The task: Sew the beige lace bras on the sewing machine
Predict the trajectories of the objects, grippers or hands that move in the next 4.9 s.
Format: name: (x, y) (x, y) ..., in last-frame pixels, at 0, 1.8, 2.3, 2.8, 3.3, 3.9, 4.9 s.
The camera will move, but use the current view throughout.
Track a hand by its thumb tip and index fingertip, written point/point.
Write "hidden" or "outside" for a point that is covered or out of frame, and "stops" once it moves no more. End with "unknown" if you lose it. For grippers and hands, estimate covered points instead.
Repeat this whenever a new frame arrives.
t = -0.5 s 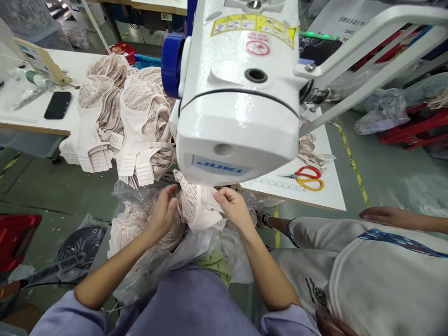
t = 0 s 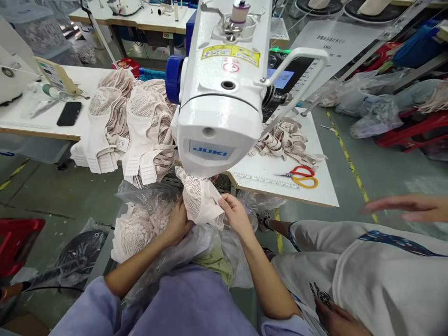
beige lace bra: (202, 199) (207, 208) stops
beige lace bra: (139, 227) (184, 260) (197, 235) (198, 206) (199, 199) (198, 200) (219, 255)
left hand: (190, 217)/(193, 202) (180, 226)/(172, 232) (203, 224)/(188, 232) (194, 187)/(186, 194) (190, 179)/(184, 183) (185, 178)/(181, 181) (214, 255)/(211, 245)
right hand: (218, 199)/(216, 205) (203, 284)/(207, 280) (202, 226)/(205, 232) (208, 190)/(215, 204) (207, 183)/(208, 190) (209, 220)/(200, 201) (215, 244)/(209, 244)

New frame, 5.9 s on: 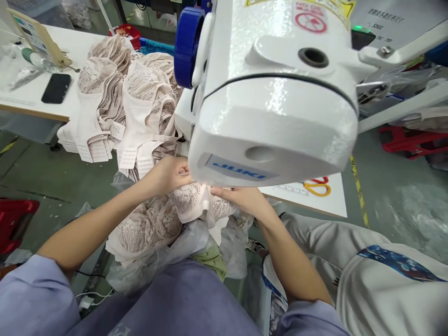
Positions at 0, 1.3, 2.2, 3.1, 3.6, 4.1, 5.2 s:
beige lace bra: (202, 204) (204, 203) (206, 236) (202, 205) (206, 209) (214, 213) (218, 217)
left hand: (195, 177)/(181, 177) (189, 174)/(183, 177) (201, 202)/(193, 207) (178, 175)/(177, 167) unknown
right hand: (210, 188)/(206, 182) (220, 200)/(208, 196) (209, 206)/(211, 214) (214, 188)/(222, 200) (221, 203)/(220, 211) (252, 204)/(249, 212) unknown

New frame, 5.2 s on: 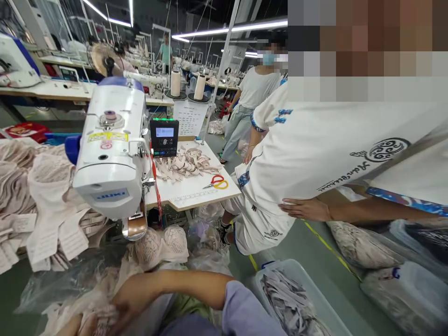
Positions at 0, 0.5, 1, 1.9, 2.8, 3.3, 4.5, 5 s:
beige lace bra: hidden (146, 293) (148, 277) (117, 224) (122, 231) (123, 235) (108, 227) (113, 222)

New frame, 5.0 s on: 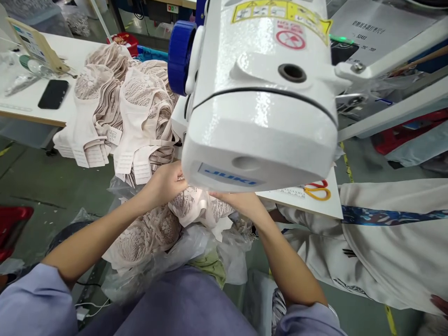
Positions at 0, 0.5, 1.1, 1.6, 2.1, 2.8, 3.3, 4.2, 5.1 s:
beige lace bra: (201, 206) (200, 203) (207, 206) (217, 272) (198, 212) (197, 208) (201, 205) (192, 207) (211, 223)
beige lace bra: (142, 237) (142, 237) (142, 237) (142, 237) (142, 237) (142, 237) (142, 237) (143, 236) (166, 310)
left hand: (189, 179)/(186, 180) (182, 176)/(178, 178) (181, 179)/(181, 174) (217, 271)/(219, 238) (187, 184)/(185, 184) (178, 182)/(176, 175) (193, 227)/(191, 201) (137, 226)/(128, 227) (167, 224)/(168, 223)
right hand: (209, 192)/(207, 188) (228, 192)/(213, 183) (241, 202)/(232, 196) (199, 253)/(195, 263) (205, 192)/(216, 206) (213, 197)/(221, 209) (221, 212)/(222, 222) (203, 209)/(211, 192) (167, 278)/(190, 273)

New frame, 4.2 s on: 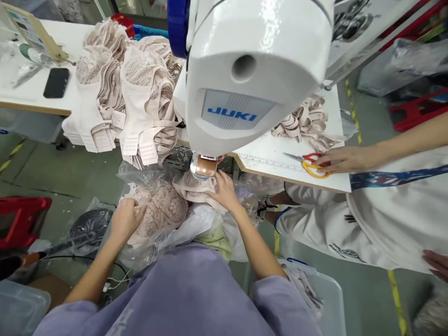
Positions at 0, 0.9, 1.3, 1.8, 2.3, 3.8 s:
beige lace bra: (197, 189) (215, 194) hidden hidden hidden hidden
beige lace bra: (153, 210) (176, 240) (216, 239) (215, 177) (217, 134) (225, 199)
left hand: (146, 205)/(138, 206) (174, 195)/(174, 196) (205, 207)/(186, 209) (207, 178)/(191, 186) (195, 156)/(192, 160) (230, 249)/(248, 225)
right hand: (207, 189)/(215, 173) (176, 239)/(197, 238) (224, 255)/(235, 245) (215, 182)/(217, 190) (213, 164)/(212, 168) (228, 232)/(227, 239)

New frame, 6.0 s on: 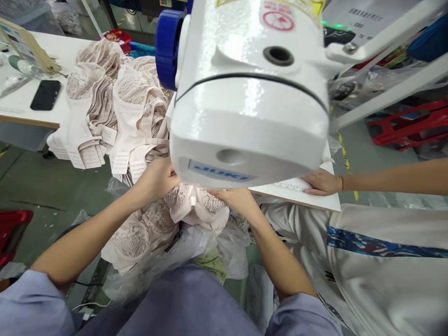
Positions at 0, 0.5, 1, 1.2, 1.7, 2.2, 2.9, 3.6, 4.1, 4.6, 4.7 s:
beige lace bra: (197, 204) (199, 203) (208, 204) (206, 251) (196, 213) (195, 209) (193, 205) (205, 212) (194, 209) stops
right hand: (206, 188)/(207, 183) (227, 193)/(216, 185) (247, 198)/(239, 191) (211, 233)/(209, 233) (202, 194)/(218, 206) (202, 188)/(205, 194) (210, 198)/(217, 209) (244, 212)/(247, 221) (198, 205)/(213, 174) (206, 188)/(207, 181) (205, 188)/(207, 182)

